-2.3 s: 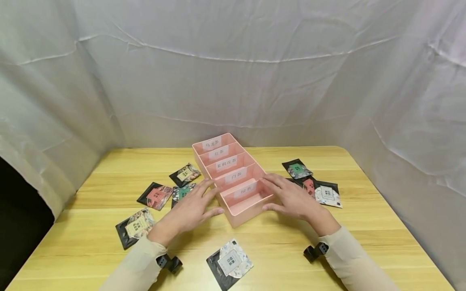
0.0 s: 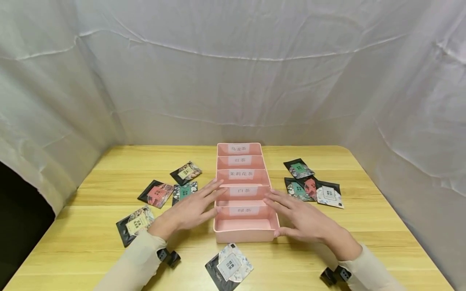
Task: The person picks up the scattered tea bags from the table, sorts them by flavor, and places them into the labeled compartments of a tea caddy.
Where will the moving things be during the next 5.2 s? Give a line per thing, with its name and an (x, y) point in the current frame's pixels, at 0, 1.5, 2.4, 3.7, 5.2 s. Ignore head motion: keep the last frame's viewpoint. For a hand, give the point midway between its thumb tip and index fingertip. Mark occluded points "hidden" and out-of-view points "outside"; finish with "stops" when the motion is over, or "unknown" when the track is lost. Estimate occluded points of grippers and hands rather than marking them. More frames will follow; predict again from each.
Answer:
white and black tea bag: (229, 267) (229, 267) (229, 267) (229, 266) (232, 253)
right hand: (270, 216) (257, 232) (236, 252) (231, 262) (239, 247)

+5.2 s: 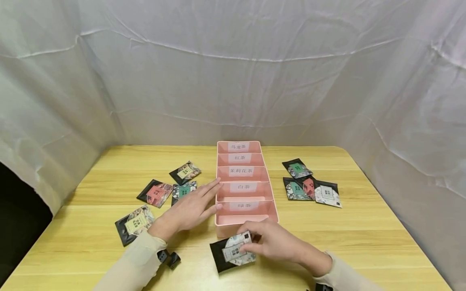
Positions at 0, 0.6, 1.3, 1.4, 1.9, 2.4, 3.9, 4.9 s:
white and black tea bag: (233, 251) (243, 226) (259, 190) (262, 186) (266, 175) (261, 175) (248, 194) (248, 193)
right hand: (240, 246) (250, 219) (269, 184) (271, 178) (274, 163) (263, 164) (245, 187) (285, 170)

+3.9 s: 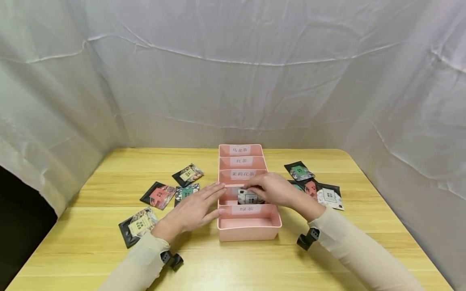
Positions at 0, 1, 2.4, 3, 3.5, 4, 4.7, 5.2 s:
white and black tea bag: (330, 196) (330, 196) (330, 196) (330, 195) (330, 194) (333, 193) (329, 190) (327, 186)
right hand: (247, 189) (288, 173) (334, 189) (336, 191) (337, 189) stops

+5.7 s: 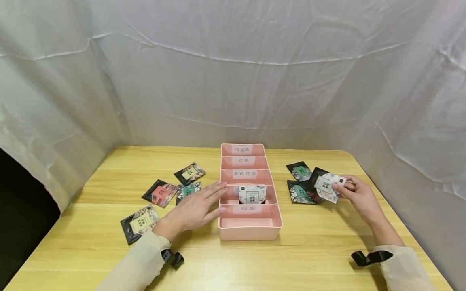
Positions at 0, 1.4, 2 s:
white and black tea bag: (326, 185) (285, 171) (265, 176)
right hand: (335, 184) (294, 162) (272, 166)

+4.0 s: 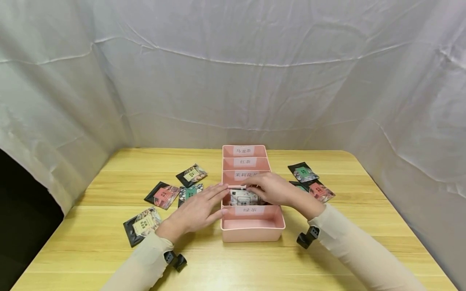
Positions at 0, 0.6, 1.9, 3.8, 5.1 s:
right hand: (245, 187) (261, 181) (301, 176) (324, 185) (323, 190)

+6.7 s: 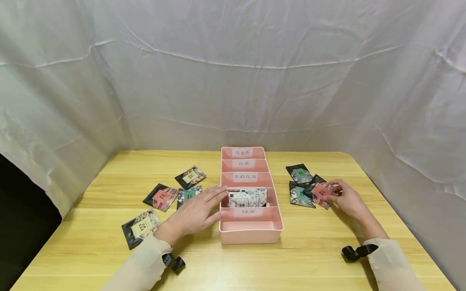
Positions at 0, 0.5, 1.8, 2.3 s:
red and black tea bag: (320, 192) (321, 187) (299, 170) hidden
right hand: (327, 190) (328, 182) (308, 163) unknown

